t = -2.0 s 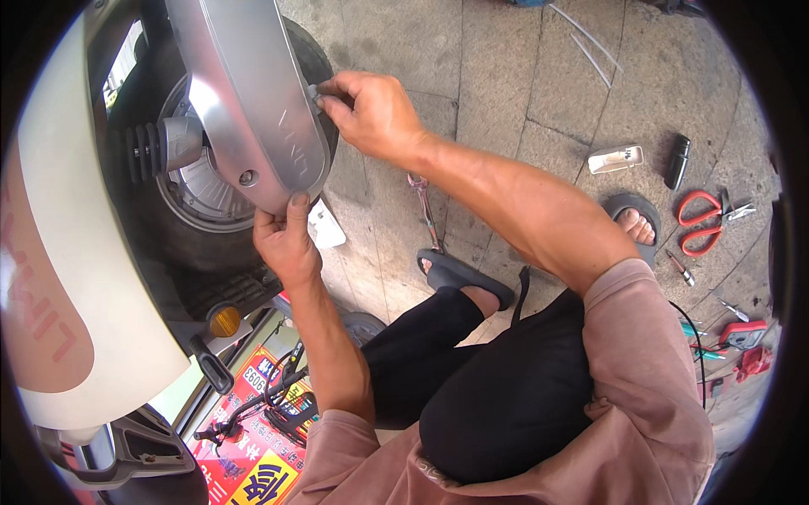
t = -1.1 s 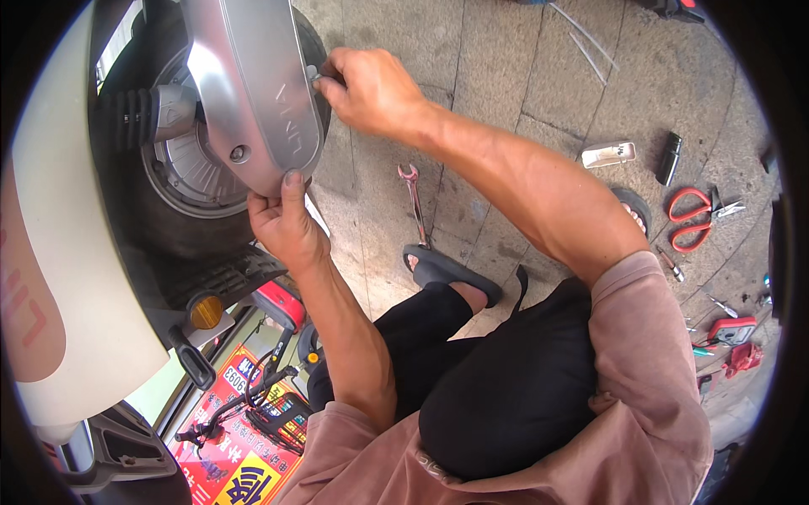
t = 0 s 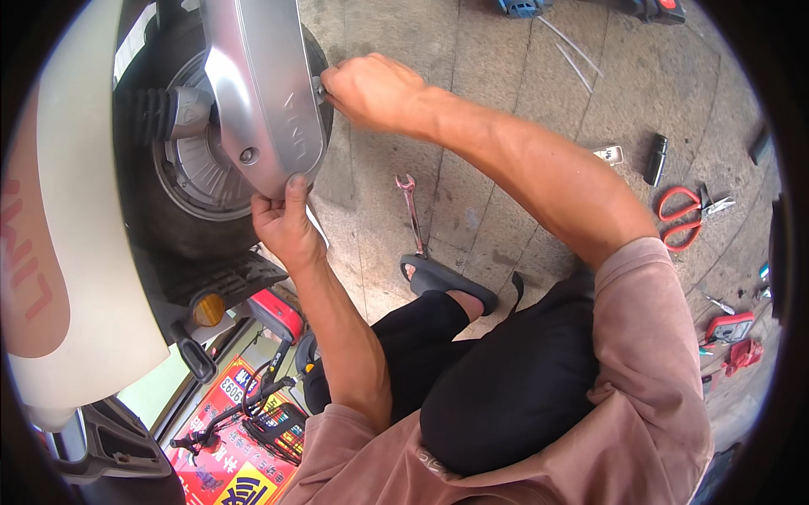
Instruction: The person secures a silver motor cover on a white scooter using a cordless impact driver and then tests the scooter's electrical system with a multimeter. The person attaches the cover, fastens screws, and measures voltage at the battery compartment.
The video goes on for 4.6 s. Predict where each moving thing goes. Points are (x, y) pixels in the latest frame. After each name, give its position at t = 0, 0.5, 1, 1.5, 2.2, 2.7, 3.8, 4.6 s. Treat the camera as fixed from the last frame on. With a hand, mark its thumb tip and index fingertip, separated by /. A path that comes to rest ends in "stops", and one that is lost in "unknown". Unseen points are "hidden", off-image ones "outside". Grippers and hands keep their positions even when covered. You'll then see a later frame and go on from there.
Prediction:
blue cordless impact driver: (588, 6) (588, 6) (588, 6) (588, 6) (588, 6) outside (461, 90) (453, 99)
left hand: (298, 177)/(278, 171) (298, 176)/(279, 169) (300, 177)/(280, 171) (316, 156)/(293, 147) (318, 158)/(298, 149) stops
right hand: (331, 97)/(343, 93) (335, 91)/(338, 84) (329, 97)/(340, 91) (329, 90)/(336, 92) (332, 100)/(342, 90) (599, 16)/outside (452, 112)/(439, 97) (446, 120)/(425, 105)

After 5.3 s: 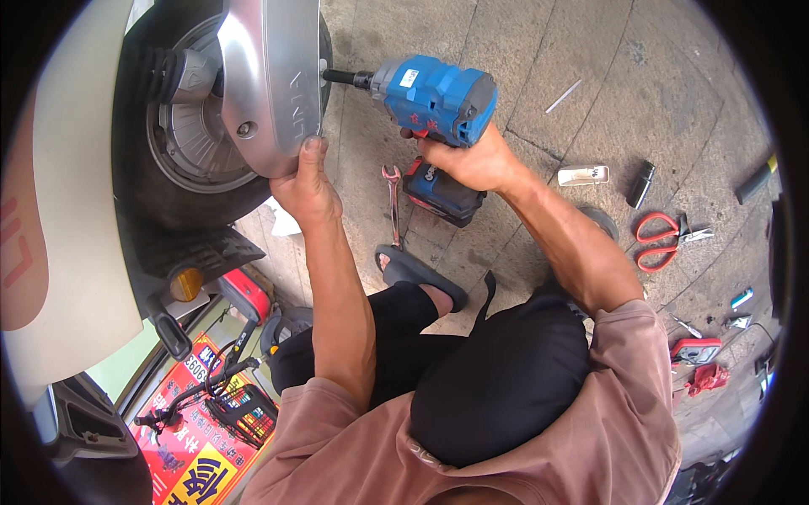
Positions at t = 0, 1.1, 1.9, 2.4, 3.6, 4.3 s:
blue cordless impact driver: (440, 124) (429, 124) (425, 120) (438, 124) (636, 27) (650, 28)
small silver cover cap: (583, 175) (583, 175) (583, 175) (583, 175) (583, 175) (467, 21)
left hand: (311, 141)/(291, 128) (308, 141)/(287, 127) (305, 141)/(286, 128) (308, 142)/(290, 131) (553, 187)/(545, 159) (428, 117)/(383, 79)
right hand: (427, 147)/(411, 126) (416, 154)/(415, 126) (410, 151)/(409, 128) (429, 158)/(425, 130) (629, 39)/outside (467, 13)/outside

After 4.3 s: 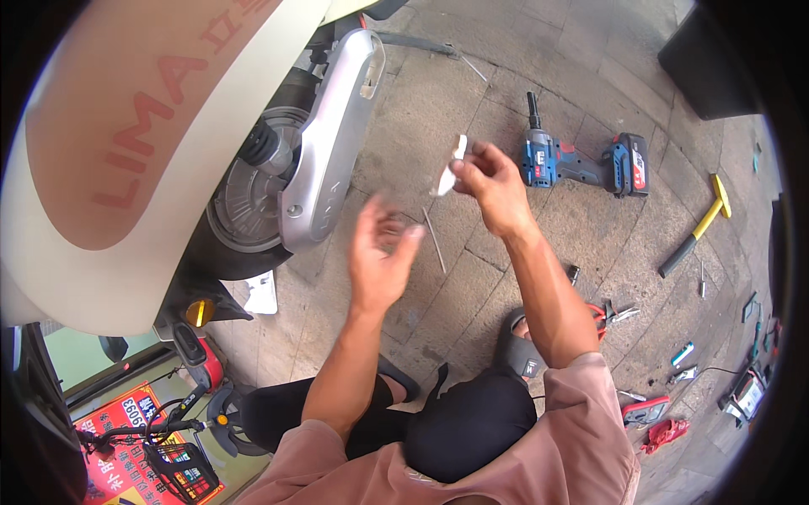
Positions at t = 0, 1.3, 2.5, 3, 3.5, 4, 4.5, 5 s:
small silver cover cap: (451, 165) (379, 67) (386, 55) (383, 54) (381, 54) (377, 65) (376, 57) (375, 51)
left hand: (415, 232)/(390, 200) (315, 215)/(274, 206) (315, 217)/(275, 208) (315, 217)/(276, 208) (313, 220)/(272, 211) (316, 221)/(272, 209) stops
right hand: (453, 162)/(461, 145) (380, 59)/(384, 46) (392, 73)/(394, 51) (392, 67)/(391, 48) (383, 68)/(387, 49) (377, 61)/(379, 54) (372, 68)/(384, 57) (376, 58)/(389, 53)

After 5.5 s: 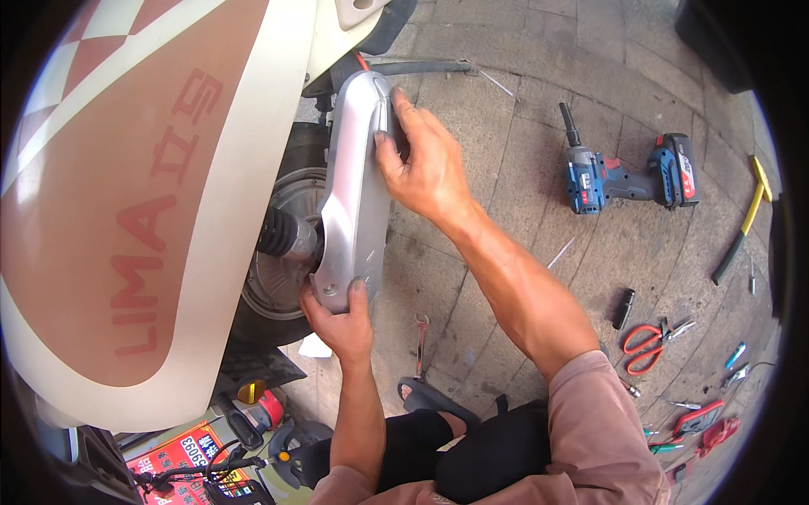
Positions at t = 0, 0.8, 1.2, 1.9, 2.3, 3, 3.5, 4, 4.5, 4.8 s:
silver combination wrench: (420, 346) (420, 346) (420, 346) (420, 346) (420, 346) (420, 346) (426, 329) (645, 280) (675, 292) (666, 294)
right hand: (382, 142)/(400, 92) (395, 81)/(388, 72) (400, 68)/(393, 77) (392, 125)/(394, 120) (508, 254)/(503, 246) (488, 300)/(493, 288) (538, 332)/(543, 318) (622, 324)/(622, 323) (647, 387)/(668, 356) (642, 391)/(678, 302)

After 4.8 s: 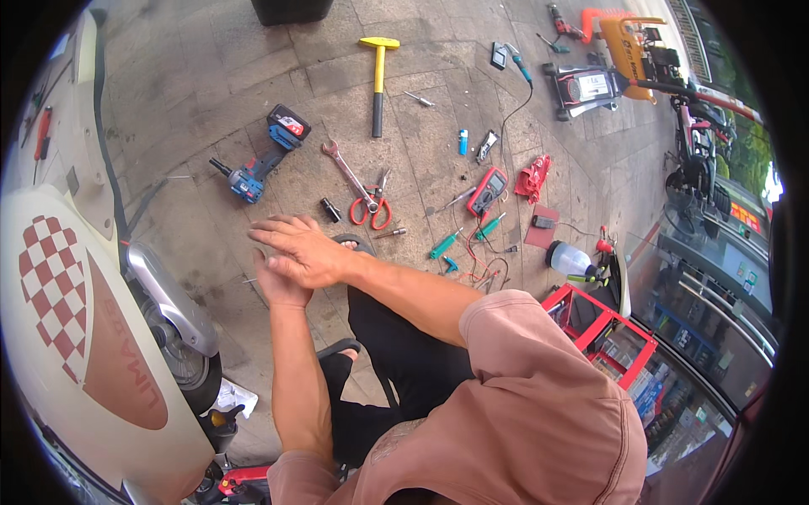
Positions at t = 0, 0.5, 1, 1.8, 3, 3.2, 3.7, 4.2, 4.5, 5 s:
black labelled tube: (485, 146) (485, 146) (485, 146) (485, 146) (481, 158) (482, 161) (470, 161) (457, 168) (448, 179) (431, 184)
small dark part: hidden hidden hidden hidden (484, 172) (485, 173) (475, 173) (464, 175) (457, 185) (437, 190)
left hand: (263, 237)/(276, 224) (316, 357)/(331, 348) (305, 465)/(300, 452) (359, 263)/(360, 245) (471, 154)/(489, 159) (470, 156)/(487, 160) (462, 164)/(478, 161) (448, 170)/(454, 164) (436, 187)/(434, 180) (422, 190)/(421, 181)
right hand: (280, 257)/(275, 215) (392, 334)/(376, 293) (550, 307)/(544, 299) (470, 267)/(470, 261) (483, 176)/(484, 176) (483, 178)/(486, 176) (477, 175)/(475, 179) (467, 174)/(462, 179) (457, 184)/(461, 184) (439, 188)/(436, 191)

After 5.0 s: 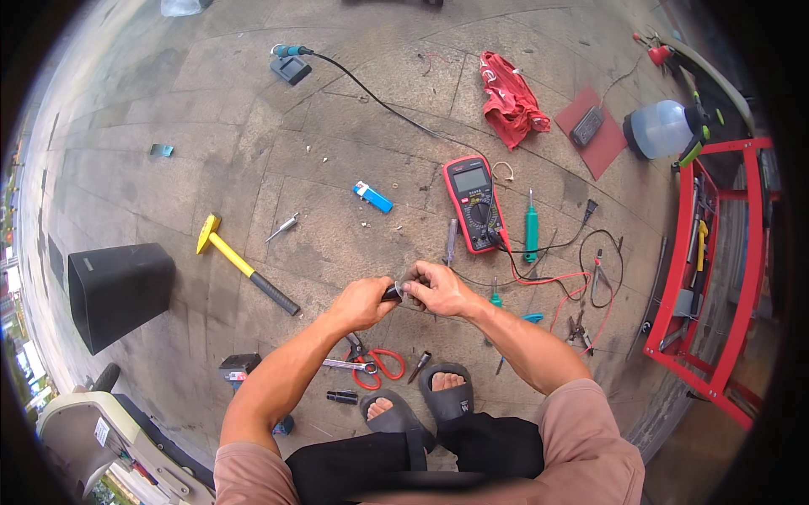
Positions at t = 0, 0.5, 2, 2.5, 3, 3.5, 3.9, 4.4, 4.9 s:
black labelled tube: (392, 293) (386, 277) (386, 277) (386, 277) (386, 277) hidden hidden hidden hidden
small dark part: (407, 289) (465, 275) outside outside outside (84, 464) (67, 428) (115, 430) (124, 442)
left hand: (395, 302)/(387, 291) (355, 321)/(336, 295) outside outside outside unknown
right hand: (403, 287)/(408, 289) (452, 278)/(453, 273) outside outside outside (97, 487)/(98, 456) (75, 445)/(75, 423) (117, 436)/(120, 429) (127, 442)/(125, 442)

